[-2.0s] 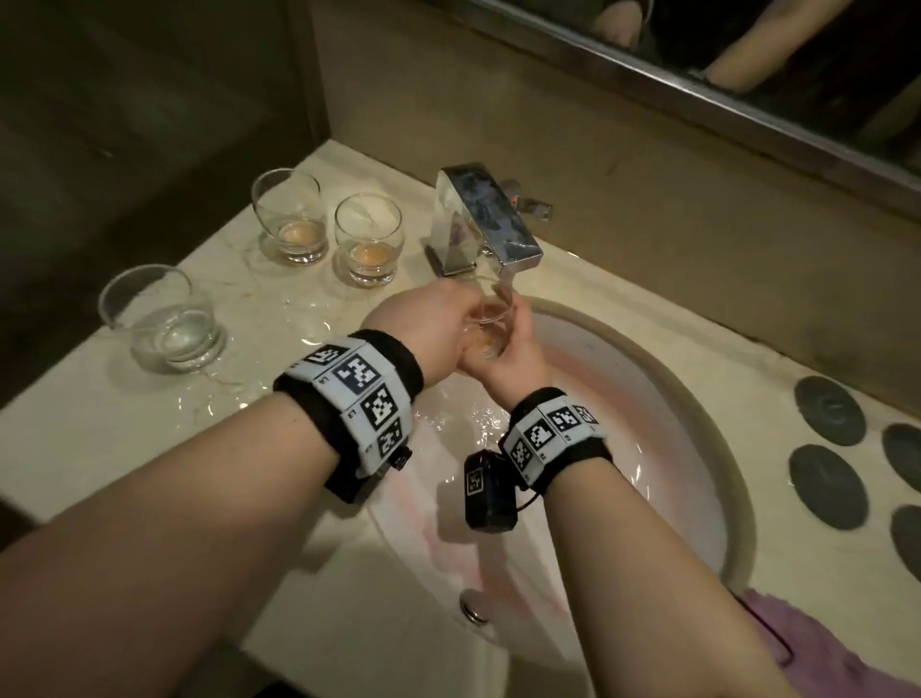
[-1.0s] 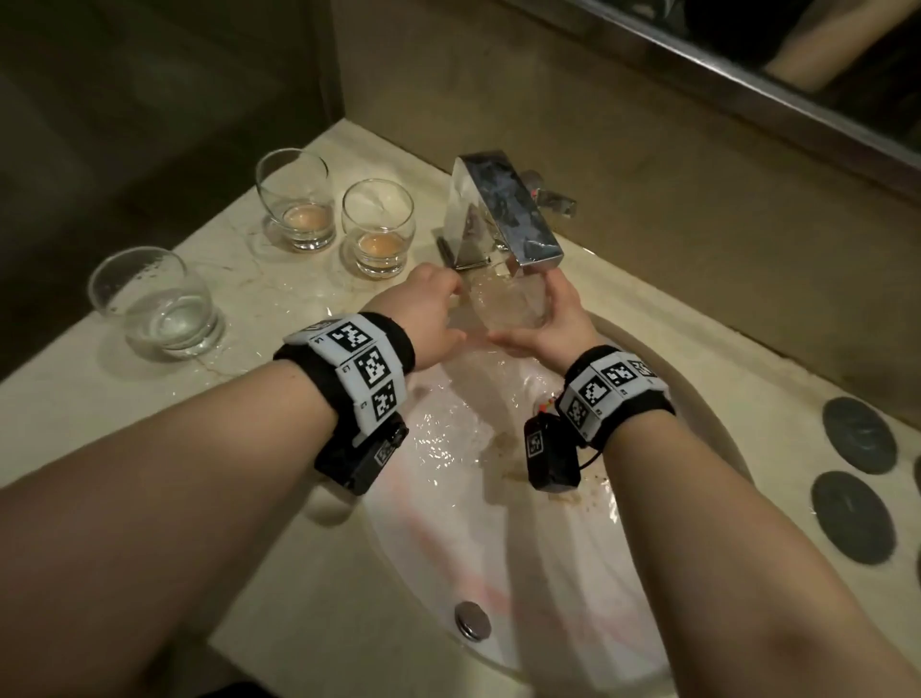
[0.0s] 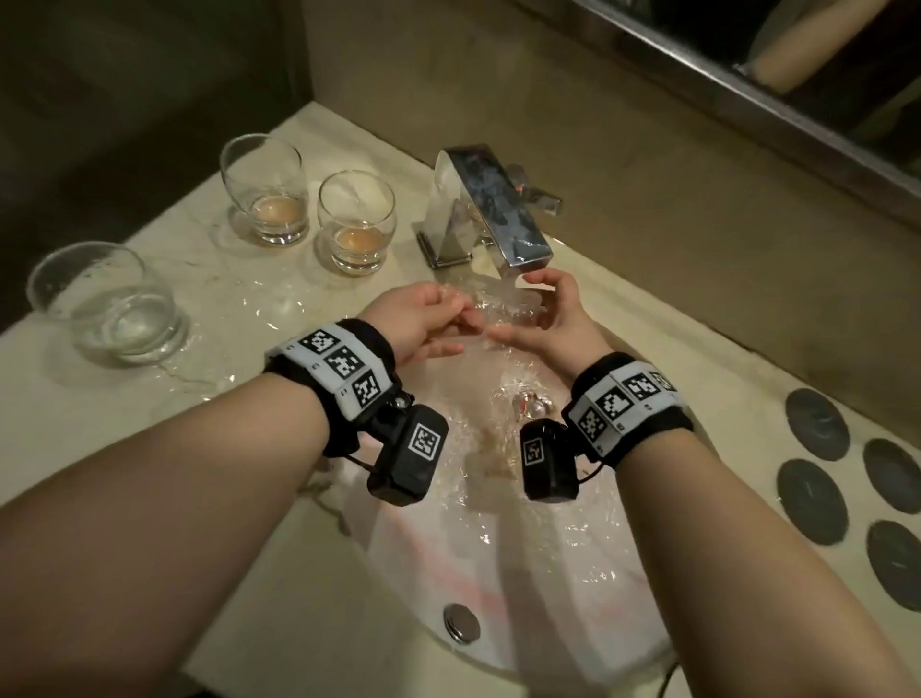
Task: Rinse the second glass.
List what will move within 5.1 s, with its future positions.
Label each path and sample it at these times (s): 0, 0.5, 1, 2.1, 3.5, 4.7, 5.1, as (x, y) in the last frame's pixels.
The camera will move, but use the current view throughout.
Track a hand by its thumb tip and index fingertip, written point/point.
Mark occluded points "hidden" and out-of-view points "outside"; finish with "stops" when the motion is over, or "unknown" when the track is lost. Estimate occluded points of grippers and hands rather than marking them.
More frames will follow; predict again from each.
clear drinking glass: (498, 305) (502, 301) (500, 296) (496, 298) (486, 302) (483, 305) (476, 297)
left hand: (463, 300)/(473, 305) (472, 300)/(474, 295) (479, 292)/(481, 286) (473, 298)/(471, 288) (469, 310)/(467, 293) (463, 306)/(454, 291) (458, 296)/(454, 293)
right hand: (477, 332)/(515, 281) (486, 329)/(515, 275) (498, 296)/(512, 276) (488, 300)/(505, 284) (488, 291)/(509, 285) (474, 309)/(498, 286) (470, 306)/(492, 281)

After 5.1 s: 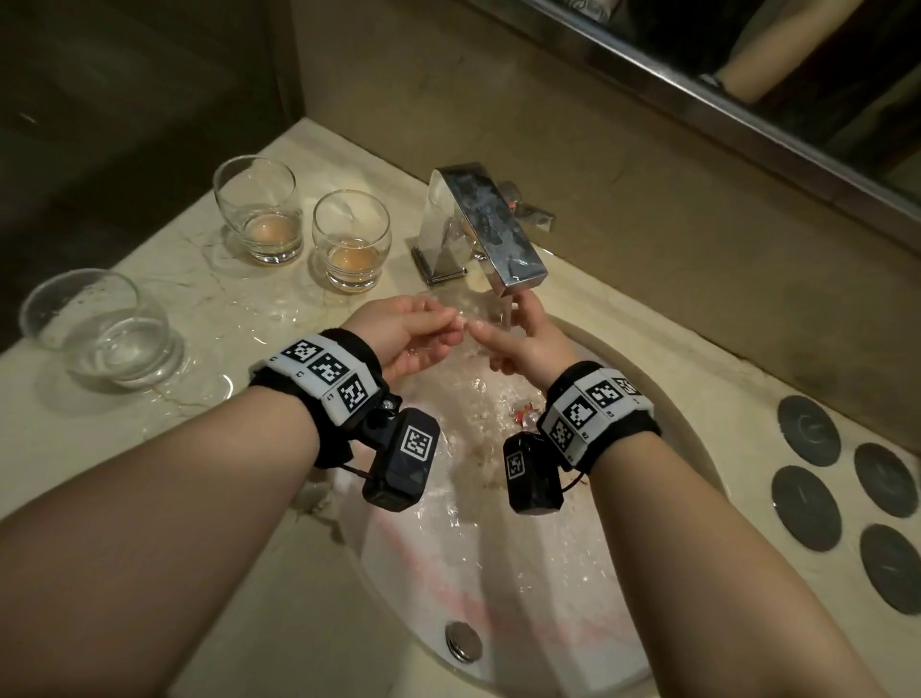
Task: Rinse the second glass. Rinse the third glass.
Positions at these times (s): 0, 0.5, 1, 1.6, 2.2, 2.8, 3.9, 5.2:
clear drinking glass: (472, 314) (481, 310) (466, 313) (485, 319) (495, 325) (498, 371) (484, 323) (300, 389)
left hand: (454, 313)/(450, 311) (440, 314)/(443, 325) (450, 319)/(459, 328) (476, 345)/(469, 343) (491, 355)/(467, 271) (480, 382)/(449, 298) (435, 335)/(452, 352) (316, 402)/(318, 400)
right hand: (466, 323)/(487, 296) (454, 335)/(495, 284) (470, 336)/(512, 289) (469, 359)/(501, 304) (471, 368)/(510, 305) (535, 404)/(526, 334) (456, 338)/(499, 288) (440, 381)/(466, 345)

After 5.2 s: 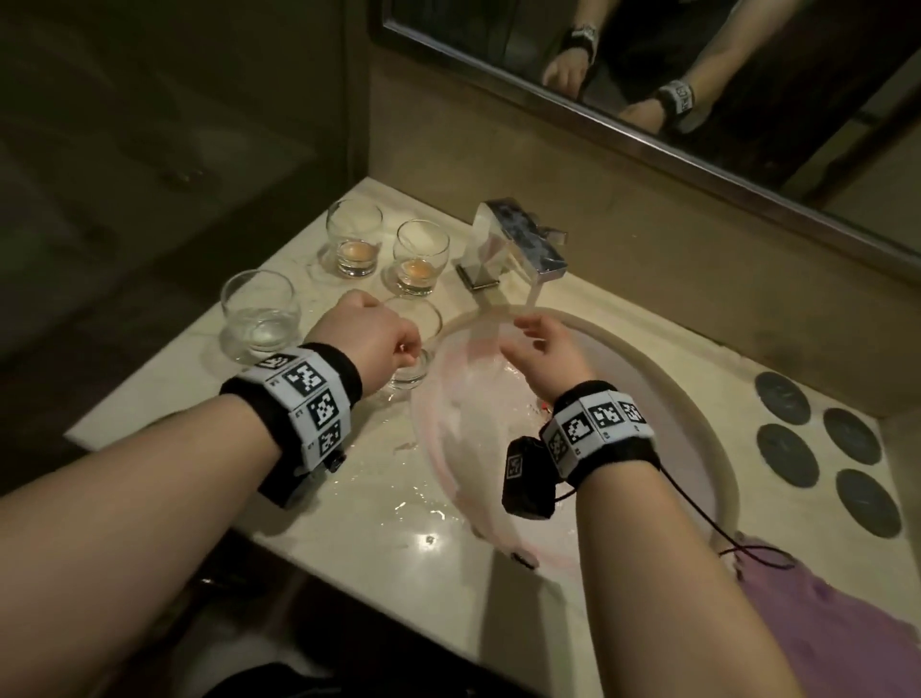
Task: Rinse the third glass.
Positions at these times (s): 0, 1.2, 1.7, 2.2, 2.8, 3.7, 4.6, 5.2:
clear drinking glass: (407, 343) (369, 355) stops
clear drinking glass: (420, 256) (429, 251) (451, 260) (475, 270) (533, 343) (537, 316) (575, 342) (544, 326)
left hand: (416, 353)/(416, 355) (449, 277)/(433, 253) unknown
right hand: (500, 341)/(514, 319) (514, 324)/(507, 319) (518, 320)/(510, 319) (505, 334)/(516, 303) (513, 363)/(541, 327) (527, 341)/(549, 290) (595, 360)/(571, 295) (539, 353)/(565, 304)

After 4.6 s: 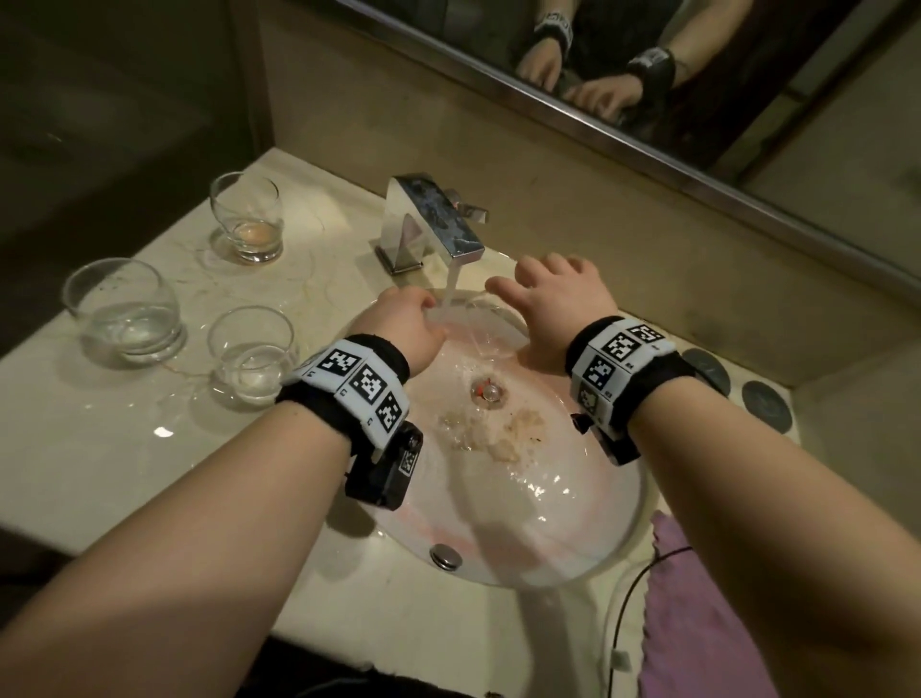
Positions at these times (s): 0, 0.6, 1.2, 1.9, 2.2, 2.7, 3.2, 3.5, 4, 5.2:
clear drinking glass: (498, 328) (473, 309) (459, 296) (454, 302) (465, 317) (479, 332) (481, 309) (450, 302) (445, 300) (464, 331)
left hand: (444, 322)/(428, 296) (437, 327)/(418, 304) (432, 325)/(412, 300) (424, 328)/(403, 306) (427, 332)/(405, 311) (431, 344)/(409, 317) (428, 343)/(409, 321) (411, 342)/(398, 318) (402, 341)/(393, 316) (420, 344)/(414, 346)
right hand: (513, 348)/(486, 279) (459, 341)/(488, 287) (447, 326)/(471, 273) (441, 340)/(458, 279) (463, 354)/(463, 285) (510, 362)/(472, 307) (472, 344)/(492, 292) (431, 340)/(453, 284) (434, 335)/(454, 280) (484, 354)/(467, 298)

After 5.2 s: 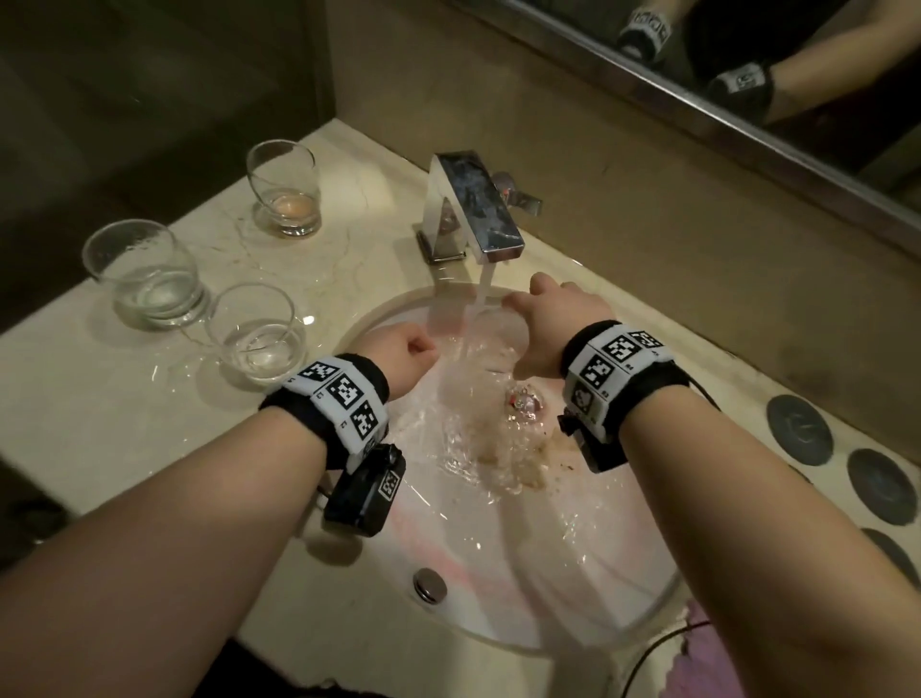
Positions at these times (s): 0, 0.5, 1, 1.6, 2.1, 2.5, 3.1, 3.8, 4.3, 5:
clear drinking glass: (494, 337) (501, 294) (486, 294) (477, 296) (476, 294) (482, 296) (475, 302) stops
left hand: (438, 346)/(434, 347) (479, 303)/(484, 311) (458, 288)/(466, 290) (463, 284)/(469, 280) (464, 281)/(465, 281) (472, 289)/(473, 287) (468, 289)/(467, 288) (472, 300)/(466, 289) (463, 298)/(462, 284) (463, 299)/(462, 286)
right hand: (511, 366)/(504, 300) (495, 315)/(517, 274) (481, 318)/(495, 271) (493, 274)/(486, 278) (483, 291)/(488, 273) (496, 276)/(497, 267) (493, 268)/(490, 290) (497, 264)/(487, 296) (479, 315)/(491, 283) (482, 275)/(474, 297)

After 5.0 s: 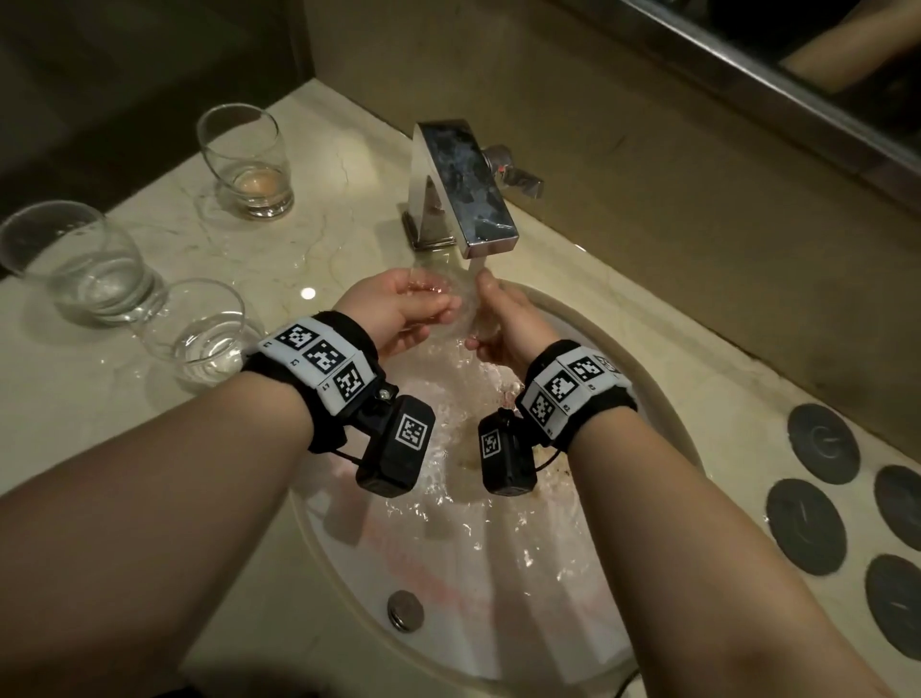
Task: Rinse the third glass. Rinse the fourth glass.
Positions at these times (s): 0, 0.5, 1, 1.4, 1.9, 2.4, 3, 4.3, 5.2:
clear drinking glass: (460, 302) (461, 301) (460, 300) (462, 293) (458, 291) (463, 296) (479, 315) (384, 321) outside
left hand: (448, 296)/(446, 281) (447, 300)/(446, 281) (448, 304)/(447, 283) (452, 298)/(453, 278) (437, 293)/(444, 280) (421, 316)/(427, 323) (459, 313)/(471, 297) (340, 315)/(369, 314) outside
right hand: (470, 268)/(464, 289) (459, 303)/(477, 280) (462, 281)/(473, 285) (478, 283)/(481, 268) (457, 296)/(481, 275) (437, 315)/(481, 258) (451, 359)/(489, 302) (363, 395)/(418, 253) (98, 285)/(171, 228)

